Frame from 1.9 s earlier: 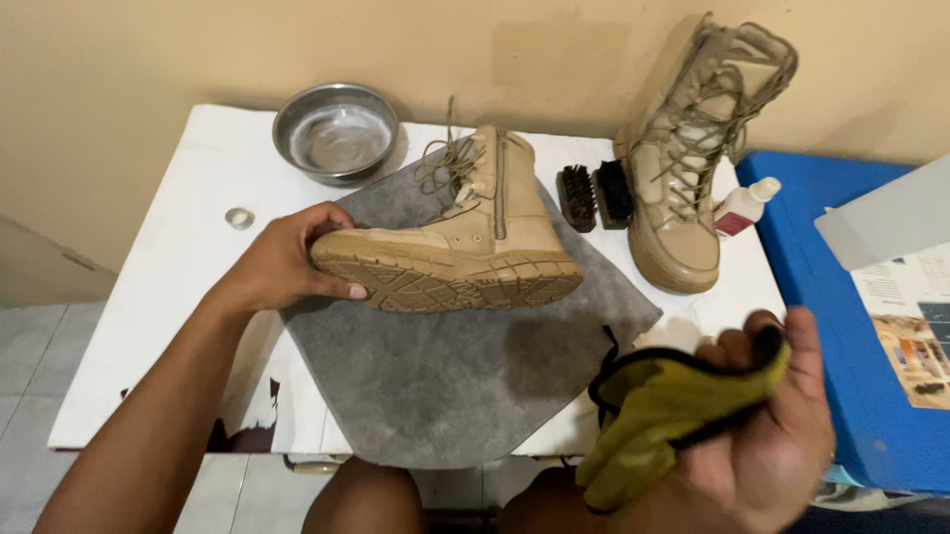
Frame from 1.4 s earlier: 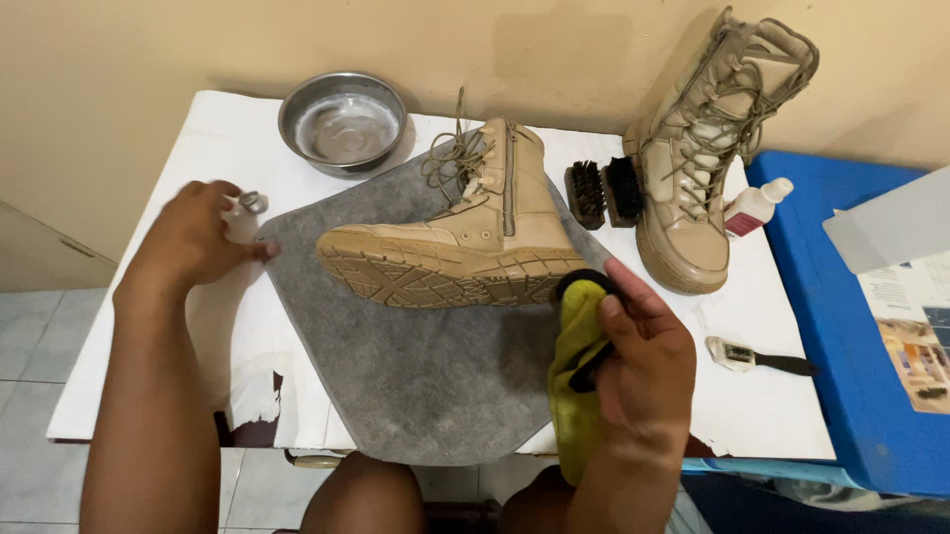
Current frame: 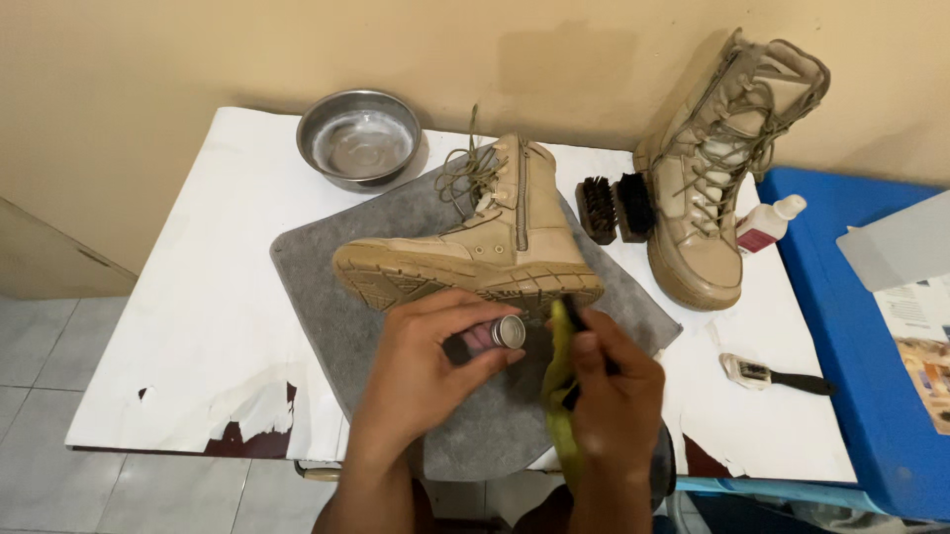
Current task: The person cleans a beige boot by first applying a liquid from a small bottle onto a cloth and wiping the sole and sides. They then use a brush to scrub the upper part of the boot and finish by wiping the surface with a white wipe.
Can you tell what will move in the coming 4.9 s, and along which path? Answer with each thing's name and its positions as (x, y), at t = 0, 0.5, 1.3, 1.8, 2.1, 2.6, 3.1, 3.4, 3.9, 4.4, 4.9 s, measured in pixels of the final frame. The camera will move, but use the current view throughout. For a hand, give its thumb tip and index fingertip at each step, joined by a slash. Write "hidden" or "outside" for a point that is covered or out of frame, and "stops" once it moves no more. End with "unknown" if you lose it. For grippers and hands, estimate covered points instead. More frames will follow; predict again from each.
yellow and dark grey cloth: (563, 389) (544, 336) (569, 401) (559, 400) (535, 381) (554, 406) (538, 403) (563, 369) (593, 378) (531, 355) (460, 358)
small round metal tin of cream: (508, 332) (510, 327) (508, 325) (262, 225) (273, 225) (263, 215) (266, 215) (267, 216) stops
left hand: (523, 351)/(521, 316) (503, 330)/(523, 309) (518, 345)/(517, 309) (273, 238)/(265, 224) (278, 237)/(279, 227) (270, 227)/(266, 218) (272, 227)/(267, 217) (275, 229)/(267, 218) (295, 247)/(293, 183) (375, 303)/(378, 232) (377, 305)/(379, 238)
right hand: (579, 334)/(581, 312) (532, 346)/(520, 329) (612, 320)/(578, 321) (547, 302)/(533, 281) (455, 264)/(423, 261) (515, 312)/(494, 279) (546, 300)/(547, 272) (482, 321)/(481, 280) (521, 314)/(514, 276) (386, 286)/(371, 258) (489, 315)/(481, 273)

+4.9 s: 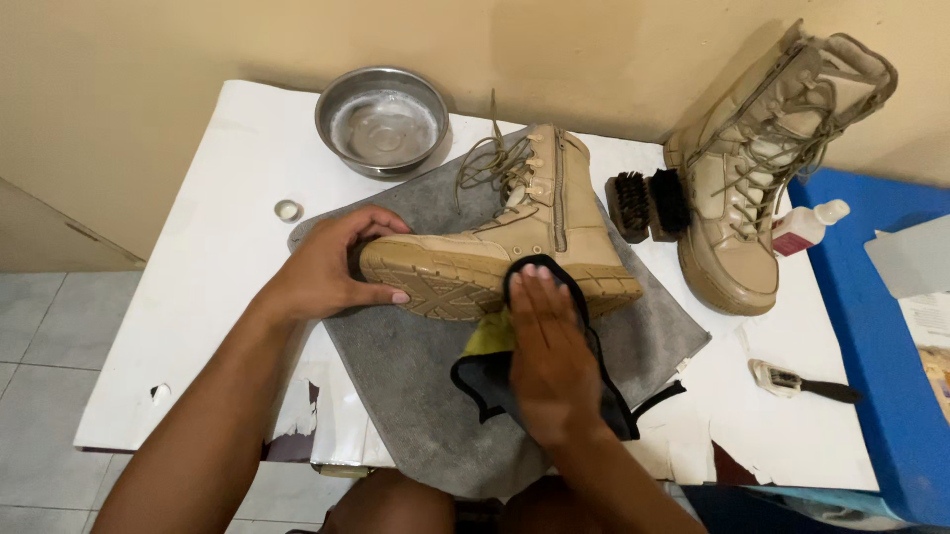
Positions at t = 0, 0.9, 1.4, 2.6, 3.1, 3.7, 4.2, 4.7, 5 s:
yellow and dark grey cloth: (493, 363) (525, 379) (473, 367) (550, 380) (548, 384) (563, 374) (564, 376) (557, 380) (556, 373)
left hand: (403, 305)/(406, 234) (398, 304)/(404, 233) (382, 294)/(395, 227) (395, 306)/(403, 237) stops
right hand: (523, 319)/(516, 276) (554, 330)/(529, 287) (367, 279)/(345, 263) (587, 306)/(576, 269) (584, 317)/(566, 274) (631, 288)/(629, 264) (645, 296)/(643, 269) (622, 299)/(620, 265) (631, 290)/(638, 258)

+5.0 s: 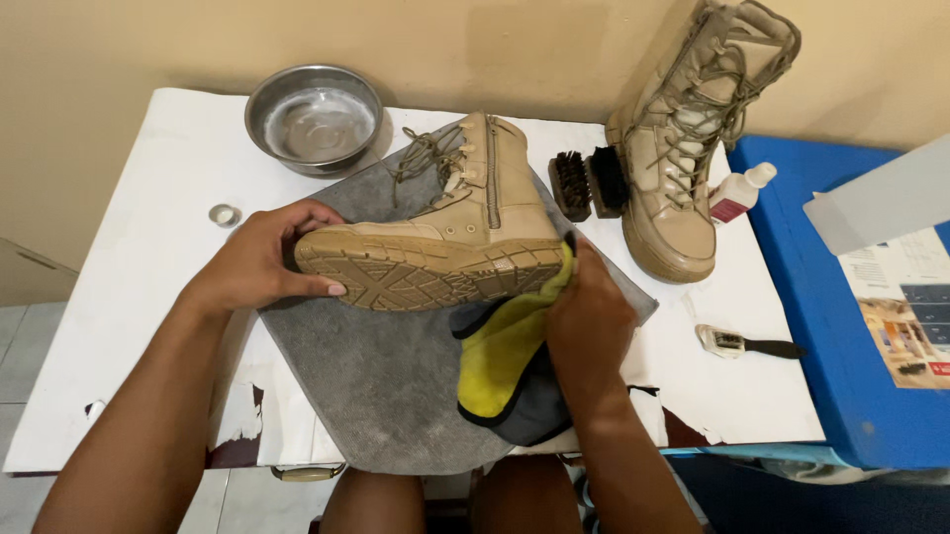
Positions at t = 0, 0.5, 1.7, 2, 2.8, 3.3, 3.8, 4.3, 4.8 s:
yellow and dark grey cloth: (508, 359) (496, 370) (498, 368) (492, 369) (521, 361) (501, 370) (521, 358) (468, 367) (407, 357)
right hand: (575, 271)/(580, 240) (525, 287)/(520, 248) (535, 273)/(526, 247) (534, 285)/(520, 247) (581, 275)/(594, 229) (512, 283)/(510, 244) (593, 270)/(604, 232) (475, 270)/(477, 198) (279, 267)/(229, 224)

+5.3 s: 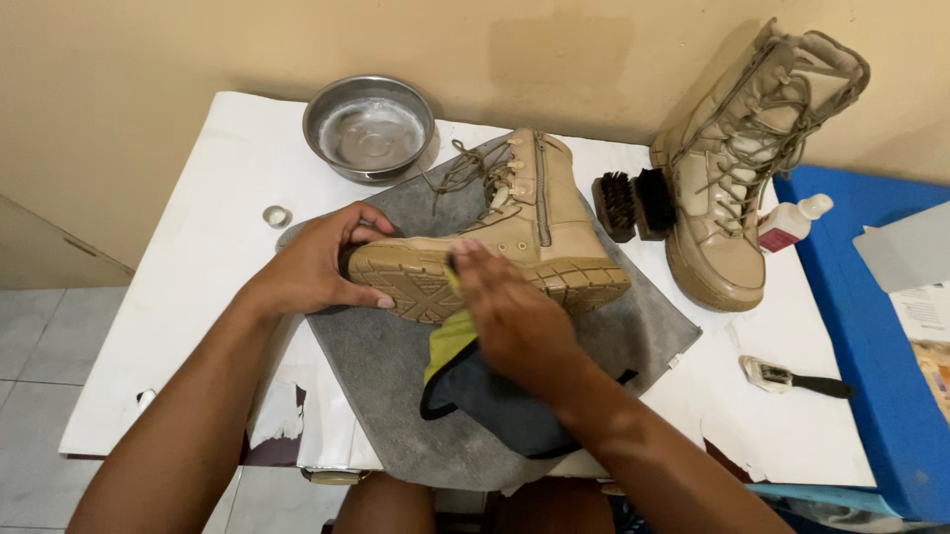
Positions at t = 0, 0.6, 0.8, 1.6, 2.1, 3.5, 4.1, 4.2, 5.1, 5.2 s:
beige boot with side zipper: (512, 240) (514, 245) (514, 244) (539, 249) (537, 249) (556, 288) (550, 270) (530, 254) stops
yellow and dark grey cloth: (487, 383) (572, 367) (585, 363) (576, 359) (602, 393) hidden hidden (566, 515) (581, 387) (574, 388)
left hand: (389, 309)/(393, 236) (387, 311)/(392, 238) (386, 309)/(391, 233) (469, 325)/(466, 213) (459, 302)/(459, 222) (512, 213)/(530, 232) (510, 174)/(552, 178) (528, 147)/(585, 134) (287, 239)/(278, 213) (282, 234)/(277, 211)
right hand: (476, 298)/(457, 253) (646, 301)/(654, 259) (682, 294)/(702, 258) (662, 258)/(660, 248) (665, 360)/(657, 355) unknown

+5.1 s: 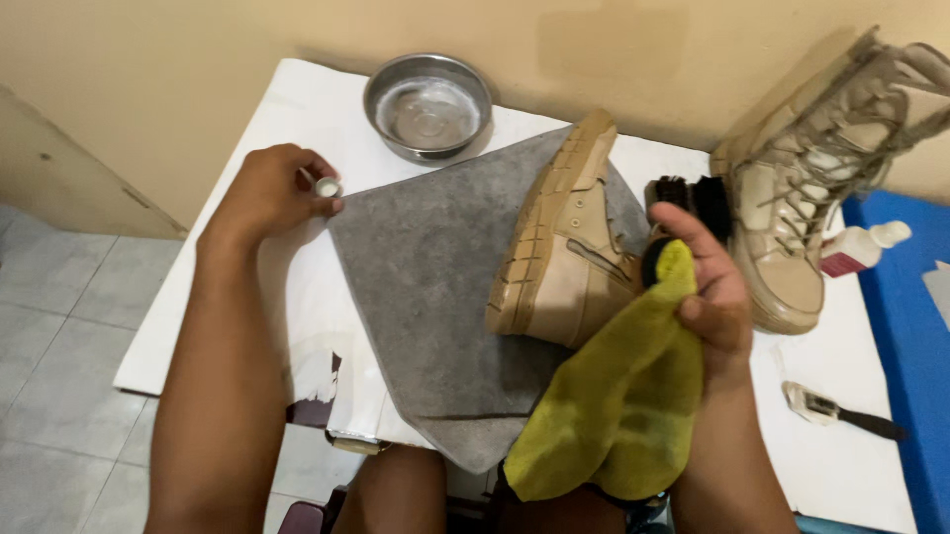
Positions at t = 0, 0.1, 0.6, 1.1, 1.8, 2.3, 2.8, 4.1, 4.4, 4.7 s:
yellow and dark grey cloth: (616, 393) (609, 393) (610, 384) (567, 415) (567, 413) (577, 402) (589, 397) (559, 446) (565, 447) (565, 439)
small round metal tin of cream: (327, 187) (325, 187) (405, 199) (543, 264) (543, 278) (549, 277) (504, 211) (307, 142) stops
left hand: (333, 211)/(327, 184) (329, 206)/(326, 183) (413, 225)/(421, 187) (540, 286)/(558, 226) (541, 295)/(570, 245) (542, 301)/(560, 241) (505, 239)/(500, 172) (299, 157)/(291, 123) (311, 157)/(286, 118) (364, 180)/(368, 170)
right hand: (678, 317)/(657, 211) (656, 325)/(638, 224) (675, 296)/(677, 256) (566, 303)/(571, 278) (562, 304)/(553, 287) (607, 289)/(587, 282) (639, 299)/(617, 267) (503, 361)/(506, 352) (501, 356)/(525, 362) (589, 383)/(582, 378)

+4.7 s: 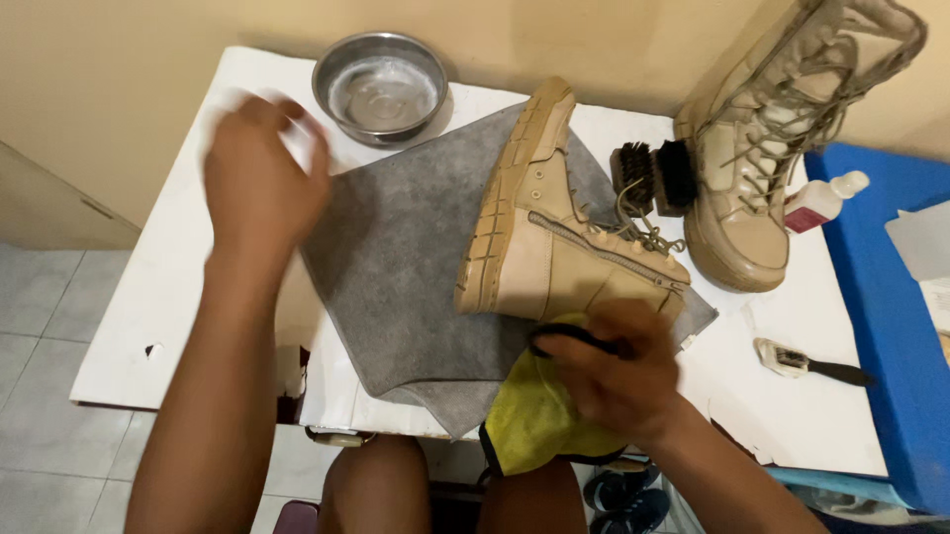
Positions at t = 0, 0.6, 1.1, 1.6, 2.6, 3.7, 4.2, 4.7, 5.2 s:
yellow and dark grey cloth: (537, 406) (743, 502) (503, 433) (667, 373) (546, 407) (546, 405) (548, 406) stops
left hand: (317, 163)/(320, 152) (510, 517)/(505, 473) (489, 457)/(470, 463) outside (428, 200)/(412, 208) (433, 206)/(416, 215) stops
right hand: (558, 349)/(550, 344) (748, 459)/(740, 447) (567, 378)/(556, 358) (738, 339)/(794, 298) (472, 317)/(465, 312) (475, 310)/(466, 278) (475, 308)/(463, 291) (477, 324)/(459, 301) (475, 318)/(458, 286)

